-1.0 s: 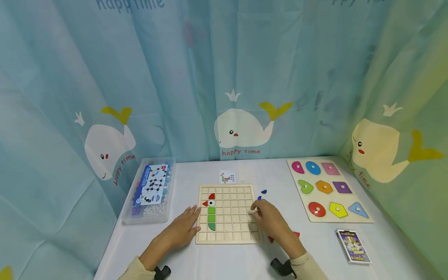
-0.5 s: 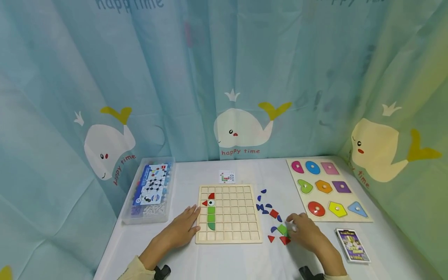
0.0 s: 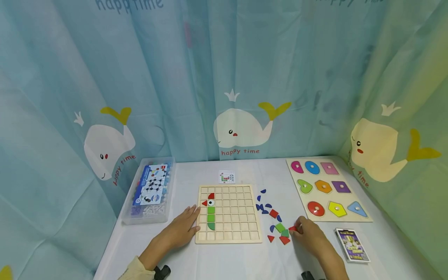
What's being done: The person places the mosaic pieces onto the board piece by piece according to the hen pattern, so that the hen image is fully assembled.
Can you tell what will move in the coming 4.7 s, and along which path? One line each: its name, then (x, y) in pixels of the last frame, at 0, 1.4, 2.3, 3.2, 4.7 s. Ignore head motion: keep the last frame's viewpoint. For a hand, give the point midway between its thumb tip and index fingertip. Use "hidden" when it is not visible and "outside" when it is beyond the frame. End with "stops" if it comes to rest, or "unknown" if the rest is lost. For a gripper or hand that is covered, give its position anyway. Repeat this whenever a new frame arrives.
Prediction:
red quarter-circle mosaic piece: (293, 229) (260, 208) (219, 216) stops
red square mosaic piece: (274, 213) (274, 213) (274, 213) (274, 213) (260, 201)
right hand: (301, 231) (269, 210) (227, 219) (246, 214) (269, 202)

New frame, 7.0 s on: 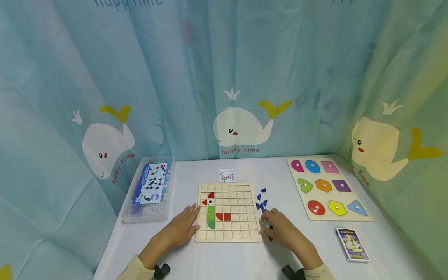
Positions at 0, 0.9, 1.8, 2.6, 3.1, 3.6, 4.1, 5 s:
red quarter-circle mosaic piece: hidden (287, 240) (285, 245) (287, 245) (268, 225) (240, 214) (235, 216) (234, 216)
right hand: (269, 227) (292, 242) (291, 247) (293, 249) (274, 228) (247, 216) stops

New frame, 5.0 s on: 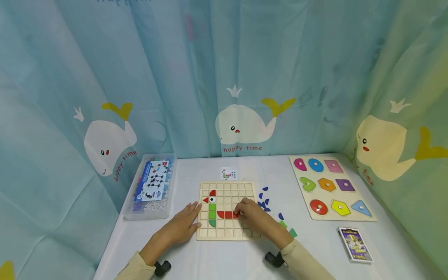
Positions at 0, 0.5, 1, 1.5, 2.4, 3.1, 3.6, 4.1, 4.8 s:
light green square mosaic piece: (283, 224) (283, 224) (283, 224) (283, 224) (282, 224) (245, 215) (224, 219) (220, 223) (220, 223)
right hand: (246, 216) (277, 218) (299, 232) (298, 225) (291, 225) (254, 216) (232, 221) (229, 225) (239, 222)

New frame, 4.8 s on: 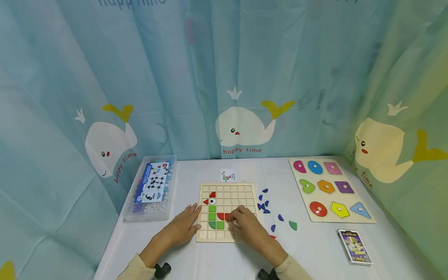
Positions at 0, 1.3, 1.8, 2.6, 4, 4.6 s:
green quarter-circle mosaic piece: (293, 226) (293, 226) (278, 221) (230, 223) stops
right hand: (239, 223) (299, 227) (283, 223) (237, 226) (265, 231) (277, 240)

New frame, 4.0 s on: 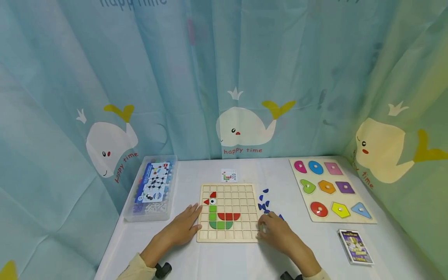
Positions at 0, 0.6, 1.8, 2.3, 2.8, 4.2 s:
red triangle mosaic piece: hidden (272, 238) (269, 229) (236, 225) (221, 234) (221, 236)
right hand: (266, 231) (278, 241) (276, 232) (242, 229) (229, 236) (248, 207)

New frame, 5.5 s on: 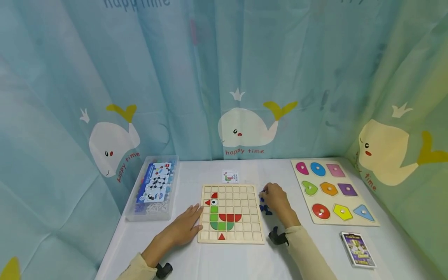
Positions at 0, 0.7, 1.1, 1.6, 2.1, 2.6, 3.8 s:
blue semicircle mosaic piece: (264, 192) (241, 208) (238, 211) stops
blue semicircle mosaic piece: (262, 199) (262, 199) (262, 199) (262, 199) (262, 199) (265, 196) (271, 194)
right hand: (272, 194) (248, 211) (247, 210) (246, 210) (266, 198) (272, 197) (276, 197)

